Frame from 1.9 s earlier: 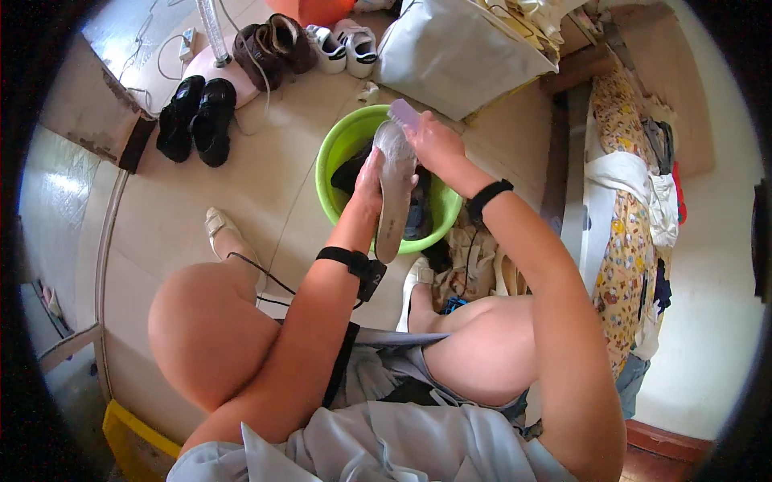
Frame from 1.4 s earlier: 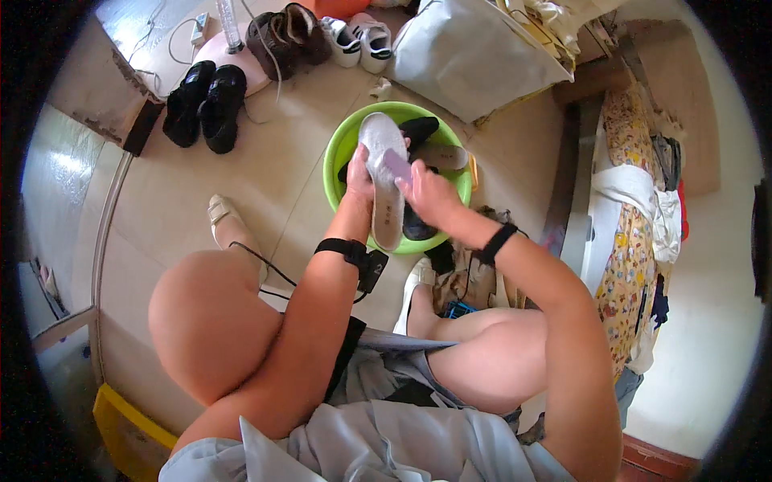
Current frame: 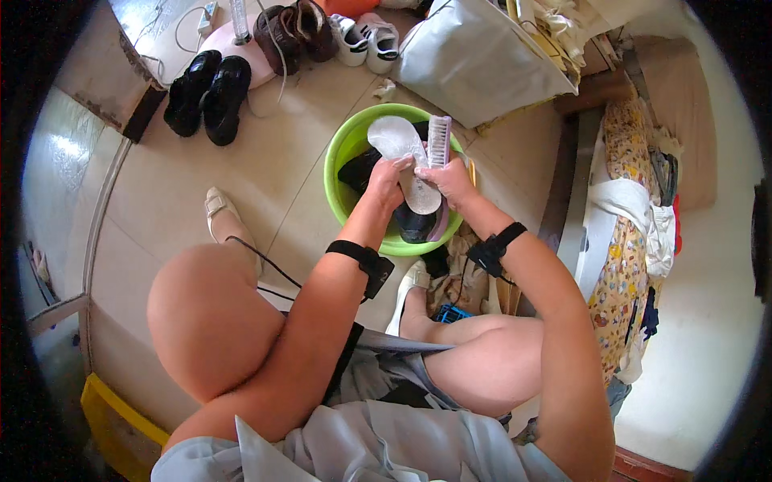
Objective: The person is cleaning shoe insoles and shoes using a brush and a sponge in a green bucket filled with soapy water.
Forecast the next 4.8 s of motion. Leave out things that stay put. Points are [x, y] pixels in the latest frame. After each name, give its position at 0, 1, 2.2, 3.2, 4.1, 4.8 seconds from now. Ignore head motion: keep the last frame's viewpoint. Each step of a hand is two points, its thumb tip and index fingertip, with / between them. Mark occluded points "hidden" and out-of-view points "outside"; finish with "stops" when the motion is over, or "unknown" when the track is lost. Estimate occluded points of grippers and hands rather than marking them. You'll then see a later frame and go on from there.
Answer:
white and grey shoe insole: [405, 159] [416, 158] [390, 152] [413, 158] [420, 158] [411, 153]
purple scrub brush: [439, 160] [428, 167] [400, 169] [430, 149] [450, 147] [450, 169]
left hand: [413, 154]/[419, 151] [399, 141]/[424, 136] [372, 140]/[405, 134] [401, 146]/[419, 141] [416, 157]/[421, 147] [435, 168]/[432, 158]
right hand: [420, 165]/[422, 150] [422, 178]/[441, 165] [401, 179]/[417, 169] [425, 159]/[442, 159] [439, 148]/[451, 152] [438, 165]/[440, 169]

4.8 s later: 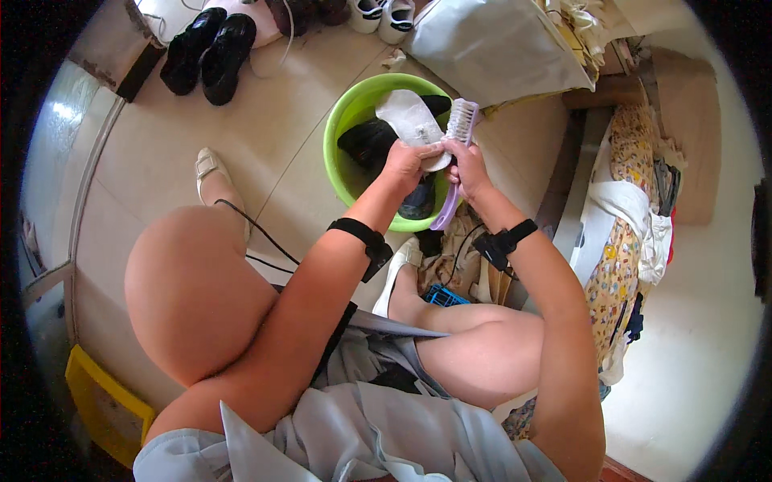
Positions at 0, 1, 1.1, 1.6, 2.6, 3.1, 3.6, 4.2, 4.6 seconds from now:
white and grey shoe insole: [416, 125] [417, 137] [422, 146] [427, 157] [411, 148] [436, 164] [397, 128] [402, 124] [410, 130]
purple scrub brush: [456, 147] [477, 170] [487, 174] [498, 177] [474, 152] [463, 117] [431, 155] [420, 147] [438, 155]
left hand: [441, 144]/[438, 133] [408, 117]/[405, 118] [399, 120]/[393, 117] [374, 122]/[371, 133] [415, 141]/[417, 128] [443, 163]/[449, 147] [388, 113]/[398, 106] [393, 118]/[422, 120] [391, 116]/[420, 114]
right hand: [444, 141]/[445, 146] [462, 185]/[457, 163] [474, 189]/[469, 166] [487, 192]/[481, 176] [460, 146]/[458, 153] [456, 111]/[469, 117] [429, 165]/[445, 163] [419, 160]/[434, 147] [438, 169]/[454, 156]

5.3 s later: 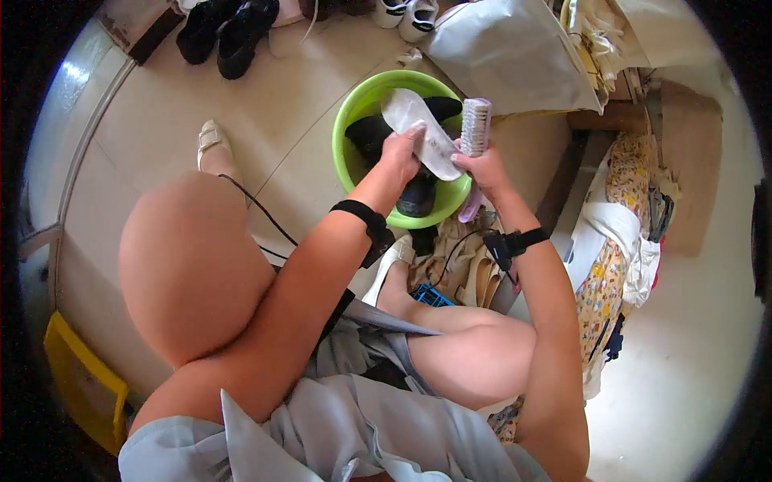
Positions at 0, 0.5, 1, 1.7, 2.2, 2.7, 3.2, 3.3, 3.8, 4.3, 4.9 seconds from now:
white and grey shoe insole: [425, 133] [396, 135] [423, 172] [415, 174] [422, 146] [430, 139] [436, 133] [431, 135] [412, 155] [386, 103] [411, 128]
purple scrub brush: [474, 145] [433, 165] [439, 116] [417, 114] [442, 105] [453, 94] [464, 84] [457, 90] [426, 91] [395, 134] [422, 101]
left hand: [420, 125]/[423, 123] [388, 117]/[392, 111] [443, 141]/[442, 110] [424, 126]/[427, 105] [428, 125]/[436, 100] [432, 128]/[438, 104] [431, 130]/[447, 94] [429, 131]/[443, 94] [428, 120]/[432, 101] [376, 84]/[398, 83] [395, 81]/[422, 81]
right hand: [452, 159]/[457, 141] [436, 184]/[436, 164] [433, 128]/[453, 119] [415, 130]/[423, 97] [438, 119]/[447, 88] [454, 107]/[463, 75] [466, 100]/[476, 71] [457, 108]/[467, 78] [430, 109]/[441, 74] [398, 154]/[406, 117] [426, 119]/[437, 83]

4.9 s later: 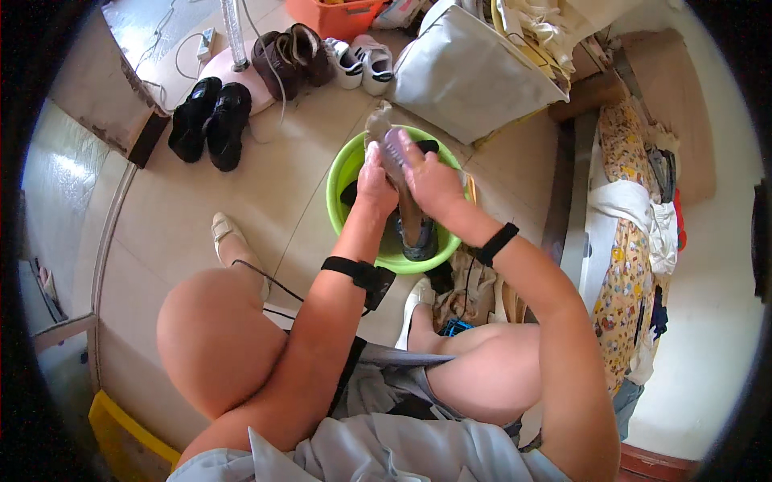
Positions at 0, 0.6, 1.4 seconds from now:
white and grey shoe insole: [398, 181] [412, 147] [401, 158]
left hand: [372, 143]/[396, 135] [378, 142]/[408, 133] [390, 153]/[412, 152]

